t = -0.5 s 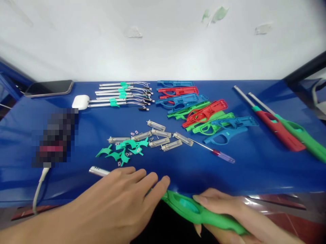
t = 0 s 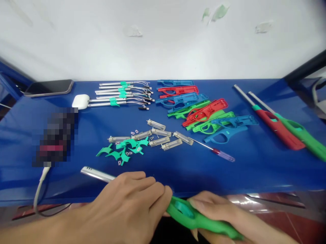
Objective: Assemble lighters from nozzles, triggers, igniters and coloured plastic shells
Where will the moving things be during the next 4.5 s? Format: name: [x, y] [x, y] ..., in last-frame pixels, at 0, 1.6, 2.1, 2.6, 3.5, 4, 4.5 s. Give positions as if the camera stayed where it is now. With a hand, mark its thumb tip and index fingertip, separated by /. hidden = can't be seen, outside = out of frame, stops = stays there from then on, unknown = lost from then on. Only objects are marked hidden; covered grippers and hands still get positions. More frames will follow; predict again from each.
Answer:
green long-nozzle lighter: [175, 206] hidden hidden [161, 201] [152, 177] stops
screwdriver with purple and red handle: [215, 150] [215, 150] [215, 150] [215, 150] [220, 147] [225, 150] [221, 150]

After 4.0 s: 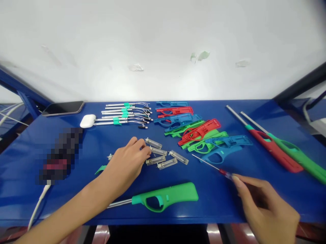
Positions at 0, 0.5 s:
screwdriver with purple and red handle: [221, 171] [214, 172]
right hand: [235, 180]/[235, 176] [204, 200]/[201, 184]

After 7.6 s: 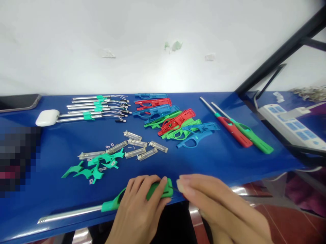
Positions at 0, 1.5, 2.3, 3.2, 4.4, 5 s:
green long-nozzle lighter: [116, 203] [115, 194] stops
screwdriver with purple and red handle: hidden [176, 197] [190, 186] [185, 183] [180, 195] [186, 191]
left hand: [161, 194]/[168, 181] [156, 185]/[165, 173] stops

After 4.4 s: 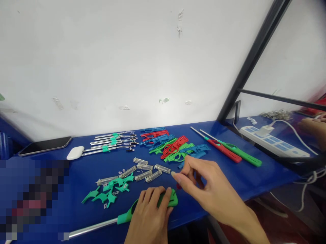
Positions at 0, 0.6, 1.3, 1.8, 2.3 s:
screwdriver with purple and red handle: [180, 184] [183, 182] [183, 187] [178, 173] [194, 163]
right hand: [173, 171]/[189, 184] [179, 163]/[201, 183] [178, 177]/[179, 191] [163, 176]/[173, 176] [192, 158]/[200, 164]

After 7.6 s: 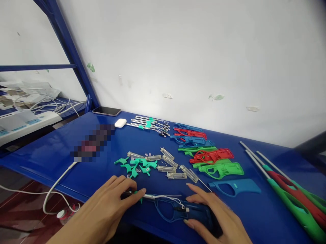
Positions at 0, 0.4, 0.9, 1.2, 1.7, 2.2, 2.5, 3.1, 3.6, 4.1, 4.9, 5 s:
metal nozzle with green collar and wired igniter: [140, 197] [141, 197] [140, 195] [140, 195] [141, 195] [141, 196] [140, 196] [141, 195] [141, 195] [146, 195] [144, 193] [147, 194]
teal plastic trigger: [133, 174] [133, 174] [133, 174] [133, 174] [133, 174] [134, 172] [136, 171] [145, 174] [146, 177] [150, 186] [156, 188] [158, 193]
left hand: [115, 198]/[147, 192] [136, 201]/[151, 189] [144, 198]/[155, 200] [143, 197]/[156, 200] [141, 199]/[157, 200] [134, 172]/[131, 169] [135, 172]/[133, 170] [141, 174]/[137, 174] [142, 174]/[149, 171] [145, 185]/[158, 186] [157, 189]/[162, 174] [161, 193]/[167, 195]
right hand: [191, 214]/[189, 186] [189, 215]/[188, 188] [190, 214]/[186, 206] [190, 214]/[186, 212] [189, 216]/[185, 217] stops

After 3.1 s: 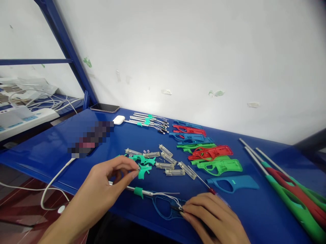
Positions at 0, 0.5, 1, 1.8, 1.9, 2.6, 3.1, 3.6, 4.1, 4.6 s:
teal plastic trigger: [143, 171] [144, 173] [148, 182] [154, 184] [157, 188] [166, 198] [173, 200] [173, 201] [175, 201] [172, 197]
left hand: [138, 170]/[135, 170] [139, 170]/[147, 168] [143, 181]/[155, 182] [155, 185]/[160, 171] [159, 190]/[165, 191] [144, 193]/[162, 199] [152, 193]/[166, 201] [150, 194]/[170, 201] stops
right hand: [188, 212]/[184, 212] [187, 212]/[183, 212] [188, 211]/[183, 211] [188, 212]/[183, 212] [189, 211]/[183, 211] [187, 209]/[184, 211] [189, 209]/[185, 214] [189, 208]/[186, 213] [189, 207]/[186, 212] [190, 206]/[183, 210]

